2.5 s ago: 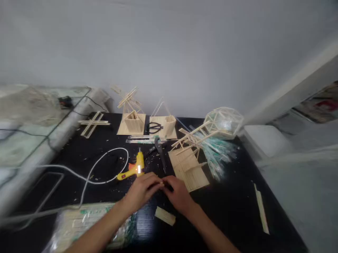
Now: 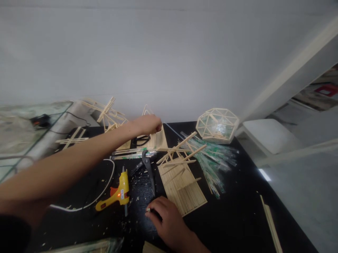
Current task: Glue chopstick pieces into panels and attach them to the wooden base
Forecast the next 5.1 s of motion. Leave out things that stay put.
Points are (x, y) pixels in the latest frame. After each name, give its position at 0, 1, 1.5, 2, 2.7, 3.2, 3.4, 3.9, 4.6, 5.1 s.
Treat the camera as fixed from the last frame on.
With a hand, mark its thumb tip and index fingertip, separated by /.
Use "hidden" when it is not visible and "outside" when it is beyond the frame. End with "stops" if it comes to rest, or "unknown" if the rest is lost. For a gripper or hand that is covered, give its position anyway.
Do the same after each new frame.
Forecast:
black scissors: (143, 140) (143, 140) (145, 140) (143, 141) (81, 182) (85, 178) stops
wooden base with round holder and triangular frame: (156, 139) (154, 136) (154, 136) (154, 136) (154, 136) (154, 136) (154, 136) (155, 137) (157, 123) (133, 120)
bunch of cut chopstick pieces: hidden hidden hidden hidden hidden hidden hidden hidden (157, 119) (124, 124)
left hand: (151, 130)/(156, 133) (142, 131)/(140, 132) (145, 144)/(144, 139) (139, 146)/(137, 140) (67, 194)/(66, 193) (98, 168)/(97, 168) (135, 147)/(137, 139) (154, 138)/(156, 133) (154, 130)/(153, 128) (123, 141)/(119, 139)
right hand: (147, 214)/(146, 214) (148, 213)/(147, 214) (149, 213)/(148, 213) (149, 213)/(148, 214) (149, 213)/(144, 200) (148, 215)/(145, 210) (148, 216)/(145, 211) (147, 216)/(145, 215) stops

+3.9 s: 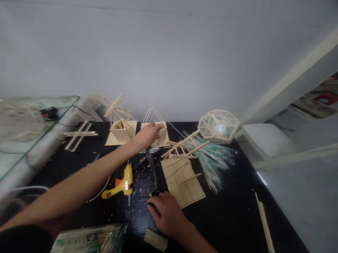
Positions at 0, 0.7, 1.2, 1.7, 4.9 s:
wooden base with round holder and triangular frame: (158, 134) (161, 121) (141, 117) (124, 155) (133, 166)
bunch of cut chopstick pieces: hidden (163, 117) (137, 119) (121, 182) (148, 198)
left hand: (158, 135)/(160, 131) (159, 127)/(158, 124) (135, 134)/(131, 132) (112, 199)/(118, 192) (118, 190)/(117, 171)
right hand: (149, 206)/(147, 205) (150, 205)/(148, 207) (151, 204)/(149, 205) (135, 192)/(134, 187) (149, 178)/(145, 181)

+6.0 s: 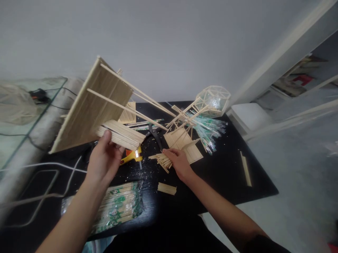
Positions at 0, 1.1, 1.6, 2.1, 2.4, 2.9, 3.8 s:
wooden base with round holder and triangular frame: (103, 112) (154, 89) (155, 95) (149, 102) (146, 106) (150, 108) (150, 112)
bunch of cut chopstick pieces: (162, 162) (165, 176) (161, 183) (159, 187) (162, 185) (164, 180) (156, 167)
left hand: (109, 130)/(113, 126) (151, 98)/(160, 99) (154, 102)/(161, 102) (151, 103)/(155, 106) (150, 106)/(154, 109) (149, 109)/(156, 110) (150, 172)/(147, 176)
right hand: (162, 149)/(163, 154) (166, 162)/(165, 167) (161, 167)/(161, 172) (159, 172)/(159, 176) (161, 168)/(161, 174) (164, 165)/(164, 170) (149, 160)/(149, 155)

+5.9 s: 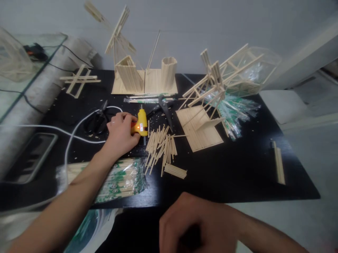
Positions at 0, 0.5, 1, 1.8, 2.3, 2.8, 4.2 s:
yellow hot glue gun: (140, 124) (141, 124) (142, 124) (134, 113) (130, 113) (131, 113) (156, 105)
bunch of cut chopstick pieces: (161, 146) (161, 146) (161, 146) (161, 146) (158, 148) (149, 143) (153, 143)
short chopstick piece: (149, 128) (149, 128) (149, 128) (149, 128) (149, 128) hidden (174, 141)
left hand: (136, 134)/(136, 123) (138, 133)/(137, 123) (139, 133)/(137, 124) (137, 123)/(132, 114) (138, 118)/(132, 115) (139, 120)/(133, 115) (162, 111)/(158, 110)

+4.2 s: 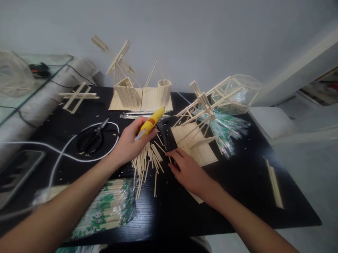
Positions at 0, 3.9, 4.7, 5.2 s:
short chopstick piece: (169, 158) (167, 159) (164, 173) (171, 164)
right hand: (171, 163)/(165, 155) (172, 173)/(165, 172) (168, 180)/(158, 172) (164, 177)/(156, 170)

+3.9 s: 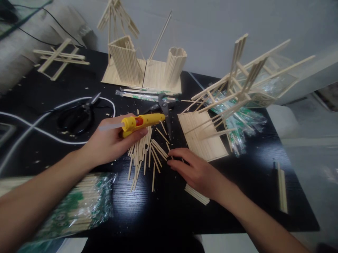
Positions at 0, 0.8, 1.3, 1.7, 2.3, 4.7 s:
yellow hot glue gun: hidden hidden hidden hidden (143, 128) (135, 134)
short chopstick piece: (170, 152) (166, 168) (175, 159) (182, 151) stops
right hand: (175, 167)/(167, 165) (170, 175)/(158, 166) (164, 171)/(156, 162) (163, 180)/(159, 166) (169, 176)/(164, 165) (168, 171)/(161, 172)

